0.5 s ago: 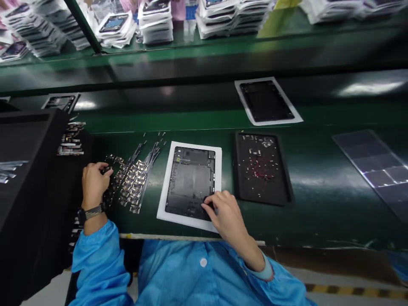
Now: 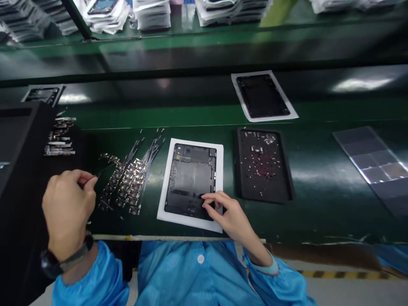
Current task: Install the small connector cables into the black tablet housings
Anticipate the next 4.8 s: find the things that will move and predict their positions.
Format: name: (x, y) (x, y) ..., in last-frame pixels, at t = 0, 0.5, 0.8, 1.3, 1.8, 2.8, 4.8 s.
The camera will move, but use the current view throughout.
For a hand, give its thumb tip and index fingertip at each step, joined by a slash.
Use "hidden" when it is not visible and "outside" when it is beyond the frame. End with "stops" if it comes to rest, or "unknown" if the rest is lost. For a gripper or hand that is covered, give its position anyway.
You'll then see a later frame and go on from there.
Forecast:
black tablet housing on white sheet: (191, 181) (191, 181) (191, 181) (191, 181) (191, 181) (191, 181) (159, 99)
black tablet housing on white sheet: (263, 95) (263, 95) (263, 95) (263, 95) (263, 95) (263, 95) (208, 96)
flex cable with small connector board: hidden (188, 177) (207, 180) (209, 180) (210, 177) (213, 182) (146, 87)
left hand: (94, 177)/(95, 184) (175, 191)/(169, 185) (198, 199)/(192, 199) (199, 200)/(192, 200) (200, 201)/(191, 202) (202, 203)/(192, 204) (149, 61)/(144, 64)
right hand: (207, 203)/(201, 201) (201, 203)/(198, 208) (199, 204)/(198, 210) (201, 206)/(201, 214) (201, 205)/(200, 213) (200, 206)/(201, 213) (225, 100)/(229, 102)

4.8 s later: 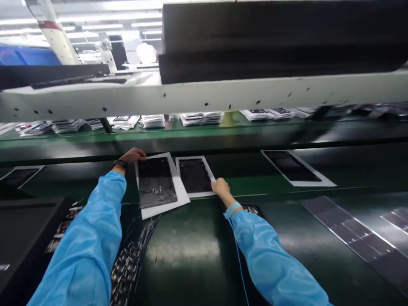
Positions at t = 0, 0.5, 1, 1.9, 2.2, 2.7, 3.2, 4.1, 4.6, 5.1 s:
black tablet housing on white sheet: (157, 181) (152, 175) (134, 189) stops
black tablet housing on white sheet: (194, 175) (192, 209) (187, 267) (186, 256) stops
flex cable with small connector board: hidden hidden hidden hidden hidden (78, 290) (157, 251) (209, 268) stops
left hand: (151, 156)/(148, 157) (151, 151)/(149, 150) (126, 196)/(128, 199) (91, 248)/(102, 235) (92, 248)/(98, 239) (86, 256)/(93, 252) (144, 288)/(137, 265) (201, 290)/(196, 289) stops

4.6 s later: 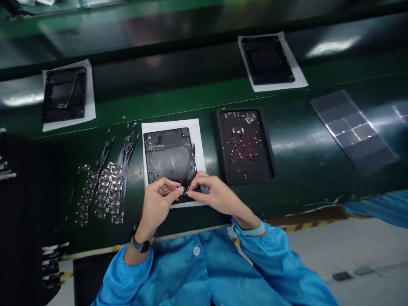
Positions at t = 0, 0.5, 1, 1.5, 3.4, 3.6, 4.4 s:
black tablet housing on white sheet: (171, 163) (171, 163) (171, 163) (171, 169) (83, 92) stops
black tablet housing on white sheet: (267, 59) (267, 59) (267, 59) (267, 59) hidden hidden (183, 160)
flex cable with small connector board: (193, 170) (195, 169) (197, 169) (88, 89) stops
left hand: (185, 188)/(179, 187) (186, 188)/(179, 187) (183, 190)/(178, 190) (157, 133)/(160, 129) unknown
right hand: (187, 192)/(189, 195) (186, 192)/(190, 195) (186, 193)/(188, 194) (191, 187)/(181, 175) (195, 179)/(184, 166) (196, 178)/(185, 169) (253, 164)/(245, 162)

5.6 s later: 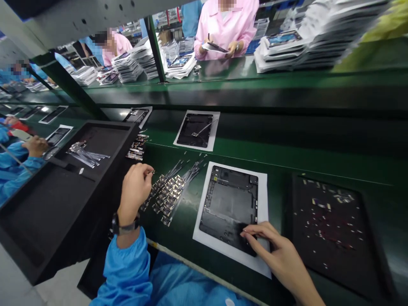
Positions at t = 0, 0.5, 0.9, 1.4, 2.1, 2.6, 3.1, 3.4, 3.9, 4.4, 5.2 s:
black tablet housing on white sheet: (229, 207) (229, 207) (229, 207) (229, 207) (229, 207) (229, 207) (228, 205) (225, 206) (229, 215) (244, 145) (207, 126)
flex cable with small connector board: (152, 173) (247, 204) (256, 211) (258, 216) (260, 217) (262, 218) (242, 211) stops
left hand: (150, 174)/(154, 173) (224, 205)/(217, 199) (248, 223)/(237, 217) (247, 225)/(238, 220) (248, 229)/(237, 221) (250, 230)/(238, 224) (232, 175)/(232, 169) (233, 172)/(233, 172) (244, 178)/(243, 177) (260, 117)/(258, 117) (246, 103)/(241, 105)
right hand: (245, 233)/(242, 235) (248, 229)/(243, 233) (247, 230)/(243, 234) (246, 231)/(245, 236) (246, 230)/(246, 236) (245, 231)/(246, 238) (257, 231)/(255, 235) (266, 230)/(261, 232) (274, 229)/(272, 235) (303, 237)/(296, 240) (326, 193)/(329, 196)

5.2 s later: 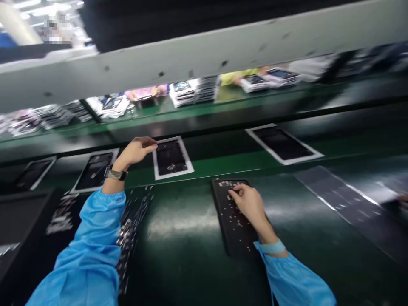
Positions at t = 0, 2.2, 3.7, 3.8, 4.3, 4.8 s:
flex cable with small connector board: hidden (126, 265) (187, 260) (187, 266) (180, 273) (180, 276)
left hand: (157, 145)/(157, 145) (125, 256)/(127, 261) (179, 231)/(183, 228) (180, 233)/(184, 228) (182, 237)/(187, 236) (182, 238)/(187, 238)
right hand: (231, 190)/(233, 192) (205, 207)/(208, 209) (190, 228)/(189, 233) (188, 234)/(187, 238) (188, 240)/(186, 243) (188, 240)/(187, 245)

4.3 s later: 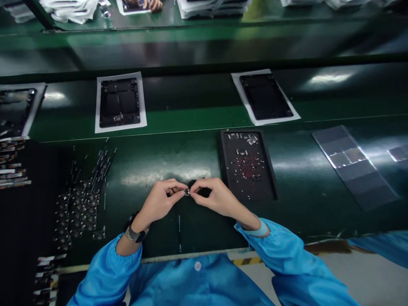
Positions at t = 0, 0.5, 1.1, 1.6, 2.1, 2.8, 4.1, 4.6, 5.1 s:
flex cable with small connector board: (180, 219) (180, 220) (179, 221) (181, 219) (178, 221) (166, 218) (118, 196) stops
left hand: (184, 191)/(189, 190) (184, 192)/(189, 192) (184, 193)/(190, 194) (184, 193)/(189, 194) (185, 198)/(188, 197) (174, 192)/(175, 194) (95, 244)/(96, 232) (92, 239)/(86, 245) unknown

